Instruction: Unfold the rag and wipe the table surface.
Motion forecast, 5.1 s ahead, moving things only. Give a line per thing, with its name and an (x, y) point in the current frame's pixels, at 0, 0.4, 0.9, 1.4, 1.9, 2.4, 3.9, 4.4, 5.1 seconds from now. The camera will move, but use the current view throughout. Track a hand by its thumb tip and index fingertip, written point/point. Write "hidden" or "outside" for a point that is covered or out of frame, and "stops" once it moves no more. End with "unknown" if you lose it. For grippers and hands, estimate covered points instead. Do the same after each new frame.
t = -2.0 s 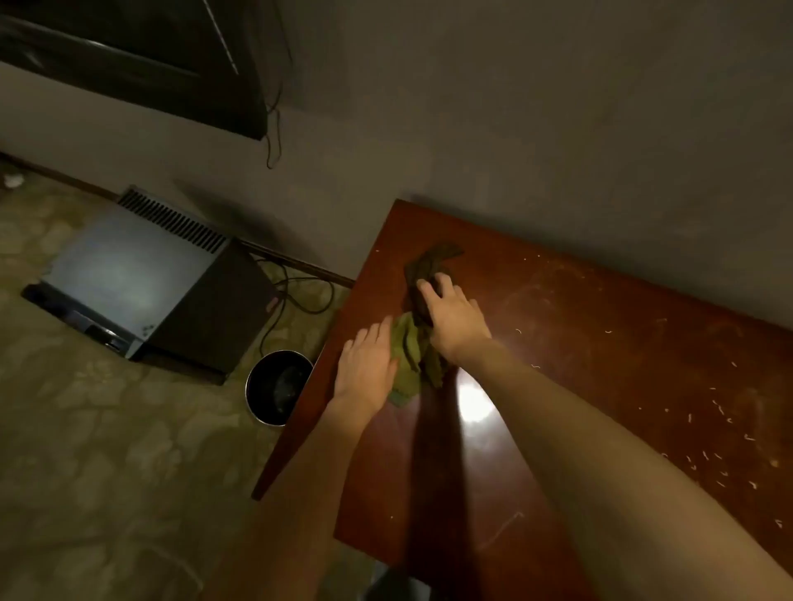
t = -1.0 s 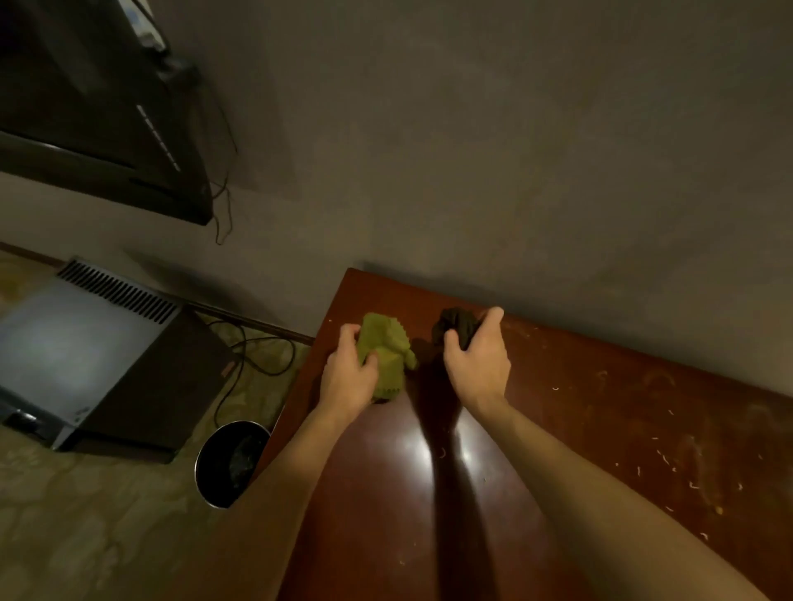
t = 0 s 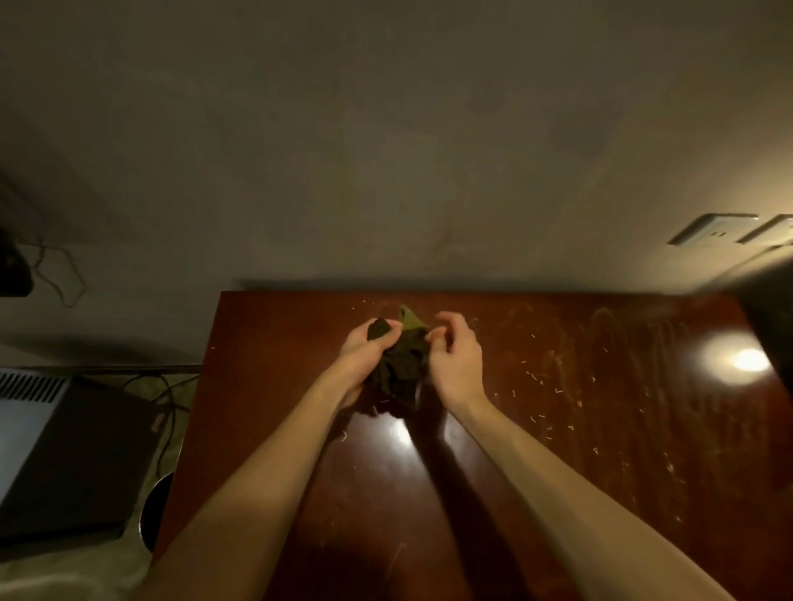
dark brown rag: (401, 362) (467, 366) (680, 402) (718, 439) (714, 429) (490, 375) (251, 362) (288, 355) (274, 334)
green rag: (410, 320) (504, 330) (758, 389) (770, 455) (779, 459) (779, 459) hidden hidden hidden
left hand: (401, 331)/(404, 332) (449, 318)/(458, 314) (703, 373)/(659, 373) (726, 431)/(723, 411) (727, 416)/(718, 392) (493, 345)/(478, 321) (233, 346)/(234, 343) (268, 338)/(273, 340) (225, 390)/(206, 372)
right hand: (432, 337)/(430, 317) (496, 342)/(501, 347) (782, 395)/(790, 408) (771, 490)/(786, 473) (756, 411)/(746, 387) (501, 352)/(505, 357) (259, 355)/(270, 325) (311, 320)/(313, 311) (241, 328)/(268, 313)

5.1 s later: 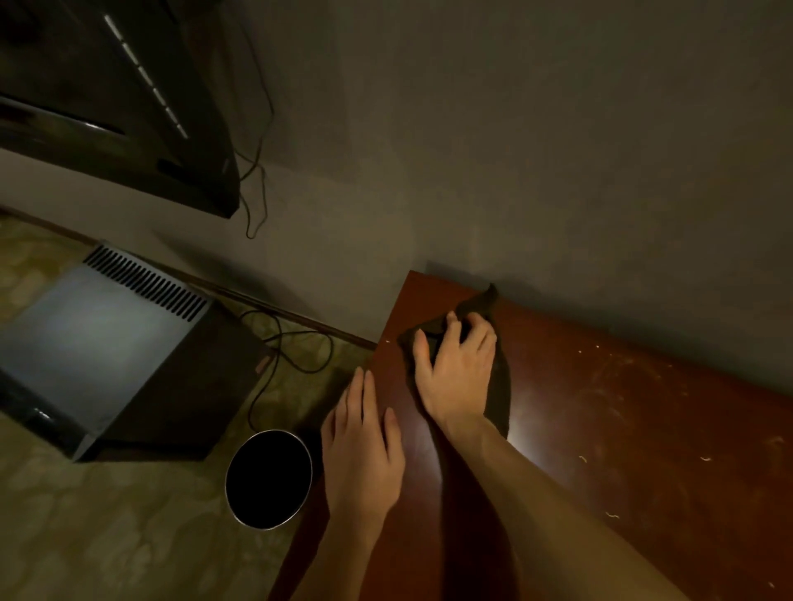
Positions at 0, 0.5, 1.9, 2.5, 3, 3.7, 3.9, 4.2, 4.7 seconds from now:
dark brown rag: (461, 353) (447, 328) (458, 372) (467, 364) (461, 331) (454, 361) (439, 395) (427, 400) (404, 461)
left hand: (388, 409)/(368, 374) (388, 415)/(377, 376) (385, 417)/(377, 382) (380, 412)/(374, 380) (372, 411)/(368, 379) (336, 472)/(328, 459) (269, 578)/(283, 583) (246, 597)/outside (263, 576)/outside
right hand: (426, 333)/(455, 320) (414, 318)/(422, 294) (415, 369)/(415, 334) (426, 363)/(421, 327) (427, 332)/(416, 302) (425, 361)/(416, 329) (402, 406)/(391, 370) (395, 410)/(376, 379) (370, 489)/(334, 459)

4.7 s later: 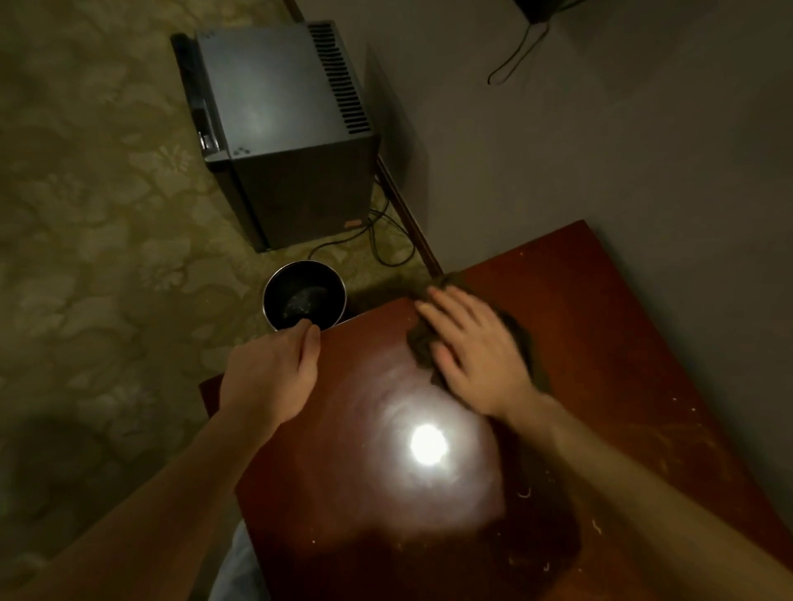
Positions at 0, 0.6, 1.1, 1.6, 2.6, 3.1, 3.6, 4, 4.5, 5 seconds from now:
dark brown rag: (473, 344) (466, 370) (503, 326) (541, 292) (400, 432) (374, 391) (278, 441) (284, 503) (313, 469) (367, 426)
left hand: (310, 328)/(304, 357) (309, 330)/(303, 359) (307, 331)/(300, 359) (310, 328)/(304, 357) (309, 330)/(306, 356) (227, 350)/(231, 380) (221, 351)/(230, 381) (236, 345)/(234, 382) (271, 338)/(240, 368) (283, 346)/(251, 355)
right hand: (432, 341)/(419, 299) (426, 370)/(414, 326) (473, 318)/(480, 281) (515, 280)/(535, 252) (359, 434)/(364, 381) (326, 364)/(345, 321) (233, 442)/(241, 384) (236, 503)/(245, 439) (278, 464)/(303, 408) (339, 421)/(368, 375)

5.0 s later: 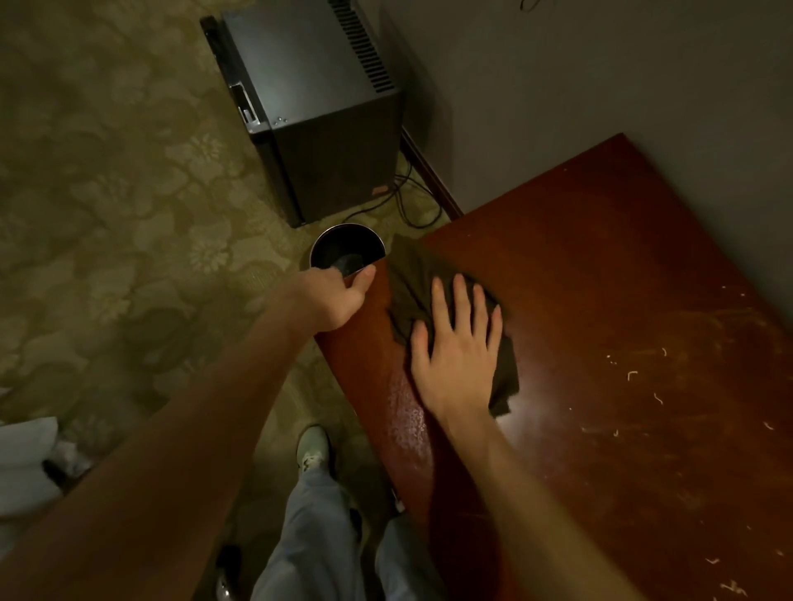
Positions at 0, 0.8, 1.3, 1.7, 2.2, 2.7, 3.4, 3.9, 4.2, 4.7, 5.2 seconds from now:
dark brown rag: (450, 325) (491, 382) (474, 362) (548, 282) (557, 258) (577, 250) (658, 262) (652, 254) (718, 343) (725, 324) (721, 317)
left hand: (365, 267)/(332, 285) (397, 287)/(398, 256) (405, 273)/(382, 260) (431, 277)/(435, 241) (460, 282)/(458, 247) (493, 266)/(504, 234) (495, 264)/(500, 235) (500, 263)/(506, 233) (511, 267)/(498, 244) (622, 294)/(625, 265) (618, 295)/(621, 264)
right hand: (425, 322)/(445, 282) (466, 387)/(463, 339) (447, 359)/(457, 318) (532, 267)/(553, 240) (538, 250)/(555, 224) (556, 240)/(565, 212) (644, 249)/(666, 232) (641, 239)/(668, 220) (707, 327)/(753, 337) (717, 311)/(753, 305) (712, 305)/(740, 286)

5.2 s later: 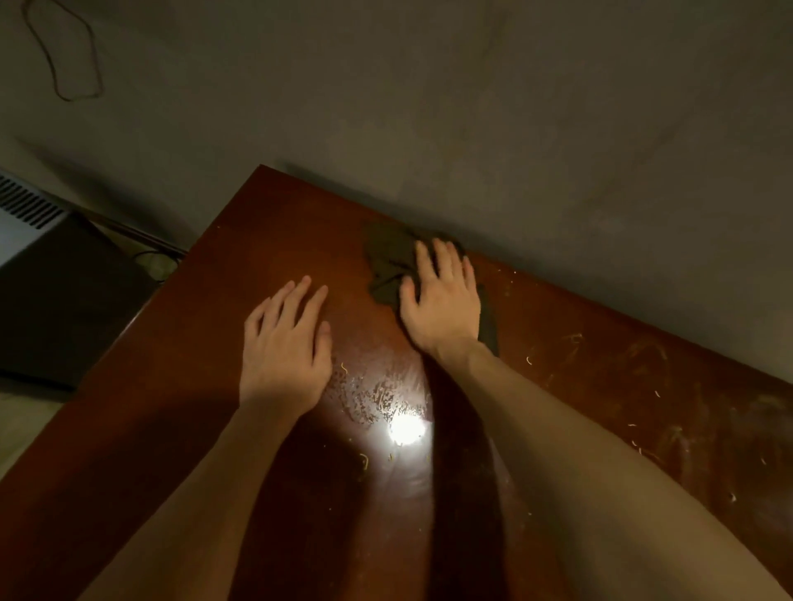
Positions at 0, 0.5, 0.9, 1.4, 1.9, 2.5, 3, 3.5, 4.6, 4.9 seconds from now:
dark brown rag: (428, 280) (429, 328) (518, 304) (544, 369) (522, 343) (478, 339) (408, 332) (370, 334) (308, 386) (294, 452)
left hand: (322, 322)/(316, 288) (326, 322)/(318, 287) (326, 321)/(317, 289) (330, 319)/(322, 287) (327, 319)/(320, 286) (324, 319)/(321, 287) (319, 319)/(321, 289) (212, 359)/(213, 318) (203, 361)/(212, 322) (194, 390)/(203, 351)
right hand: (409, 277)/(427, 245) (404, 315)/(430, 284) (514, 291)/(550, 272) (534, 362)/(568, 360) (510, 340)/(518, 312) (450, 340)/(441, 301) (389, 342)/(365, 310) (343, 333)/(327, 301) (280, 395)/(246, 366) (285, 498)/(234, 480)

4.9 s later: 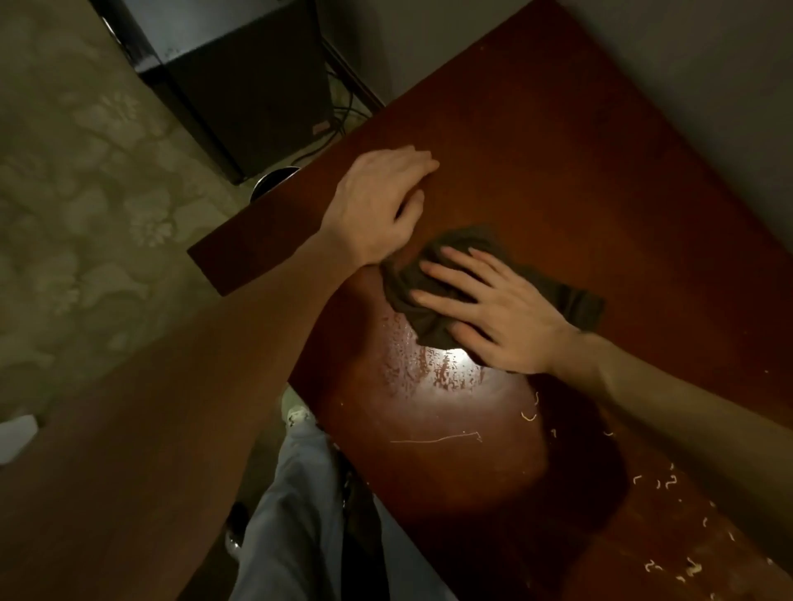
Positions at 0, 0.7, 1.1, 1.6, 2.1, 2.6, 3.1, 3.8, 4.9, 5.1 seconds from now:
dark brown rag: (473, 288) (439, 292) (387, 351) (410, 385) (437, 393) (525, 444) (550, 458) (566, 443) (674, 309) (620, 363)
left hand: (418, 192)/(432, 161) (341, 217)/(354, 183) (351, 241)/(356, 198) (356, 253)/(368, 207) (389, 281)/(408, 241) (459, 322)/(475, 281) (465, 334)/(481, 292) (466, 327)/(485, 292) (537, 283)/(548, 241) (535, 285)/(551, 245)
right hand: (448, 320)/(415, 284) (389, 258)/(431, 244) (328, 362)/(341, 316) (377, 349)/(438, 335) (393, 370)/(425, 326) (489, 423)/(511, 378) (542, 419)/(582, 399) (550, 401)/(591, 383) (670, 263)/(710, 256) (591, 319)/(630, 302)

